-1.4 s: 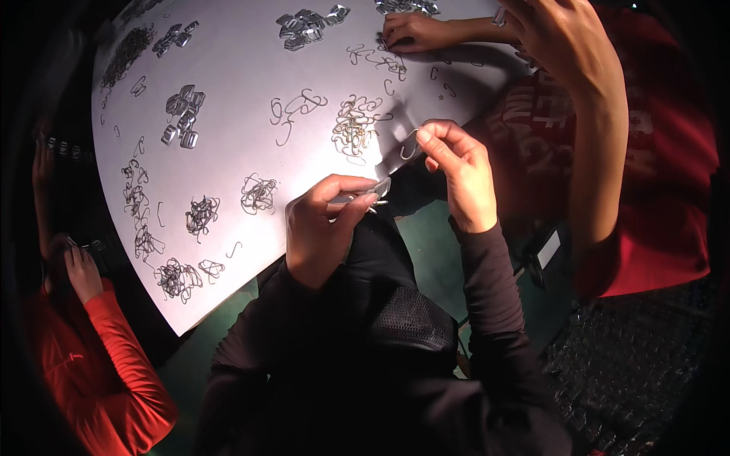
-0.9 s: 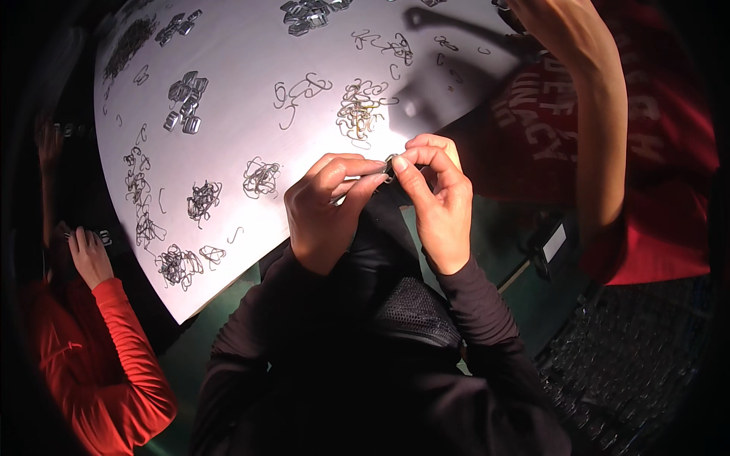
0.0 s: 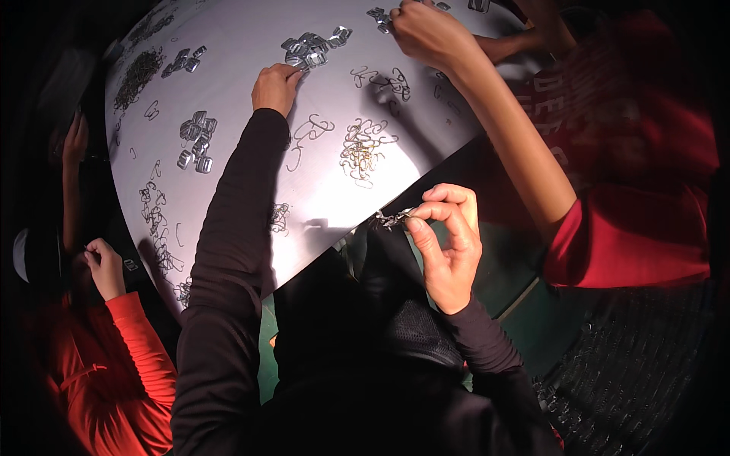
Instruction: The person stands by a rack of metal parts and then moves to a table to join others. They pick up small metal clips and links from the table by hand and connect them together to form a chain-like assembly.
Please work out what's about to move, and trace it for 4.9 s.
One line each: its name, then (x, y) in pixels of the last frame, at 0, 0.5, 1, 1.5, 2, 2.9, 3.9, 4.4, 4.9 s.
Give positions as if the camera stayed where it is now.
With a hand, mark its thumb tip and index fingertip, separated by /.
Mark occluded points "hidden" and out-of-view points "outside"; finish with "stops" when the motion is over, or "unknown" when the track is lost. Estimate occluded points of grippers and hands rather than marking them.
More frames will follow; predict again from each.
chain of metal clips and links: (394, 219) (387, 217) (350, 227) (337, 242) (359, 226) (387, 226) (384, 229) (341, 244) hidden
square silver metal clip: (301, 67) (400, 191) (394, 199) (381, 212) (384, 207) (404, 216) hidden hidden hidden
wire S-hook link: hidden hidden hidden (403, 94) (422, 108) (414, 212) (402, 207) hidden hidden
square silver metal clip: hidden hidden hidden hidden hidden hidden (408, 195) (382, 224) (364, 258)
left hand: (300, 74)/(297, 70) (382, 200)/(382, 188) (378, 208)/(380, 200) (364, 221)/(366, 209) (367, 219)/(367, 210) (318, 126)/(314, 110) (390, 206)/(394, 193) (370, 233)/(374, 223) (355, 265)/(357, 255)
right hand: (408, 222)/(416, 217) (403, 208)/(413, 202) (421, 140)/(426, 138) (401, 90)/(410, 92) (427, 106)/(425, 107) (405, 225)/(413, 219) (401, 217)/(409, 208) (403, 163)/(406, 157) (329, 135)/(330, 129)

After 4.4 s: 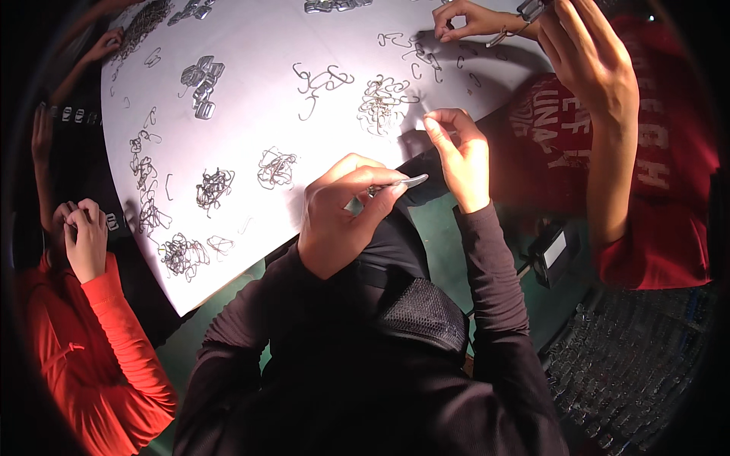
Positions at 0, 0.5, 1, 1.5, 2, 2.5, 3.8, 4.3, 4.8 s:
chain of metal clips and links: (363, 199) hidden hidden hidden (325, 214) hidden hidden hidden hidden
square silver metal clip: (412, 181) (383, 220) (372, 214) (363, 201) (368, 197) (372, 180) (376, 172) (379, 188) (382, 196)
wire S-hook link: hidden (336, 81) (344, 86) (343, 89) (340, 83) (415, 186) (426, 176) (430, 184) (402, 216)
left hand: (396, 190)/(403, 179) (371, 226)/(375, 215) (359, 224)/(363, 212) (348, 210)/(351, 200) (351, 206)/(356, 195) (355, 193)/(358, 174) (363, 184)/(364, 158) (365, 203)/(363, 177) (364, 208)/(361, 191)
right hand: (430, 123)/(433, 118) (347, 89)/(348, 84) (350, 79)/(350, 85) (349, 91)/(352, 84) (351, 88)/(342, 78) (405, 191)/(399, 173) (410, 182)/(406, 167) (414, 192)/(415, 179) (413, 216)/(412, 204)

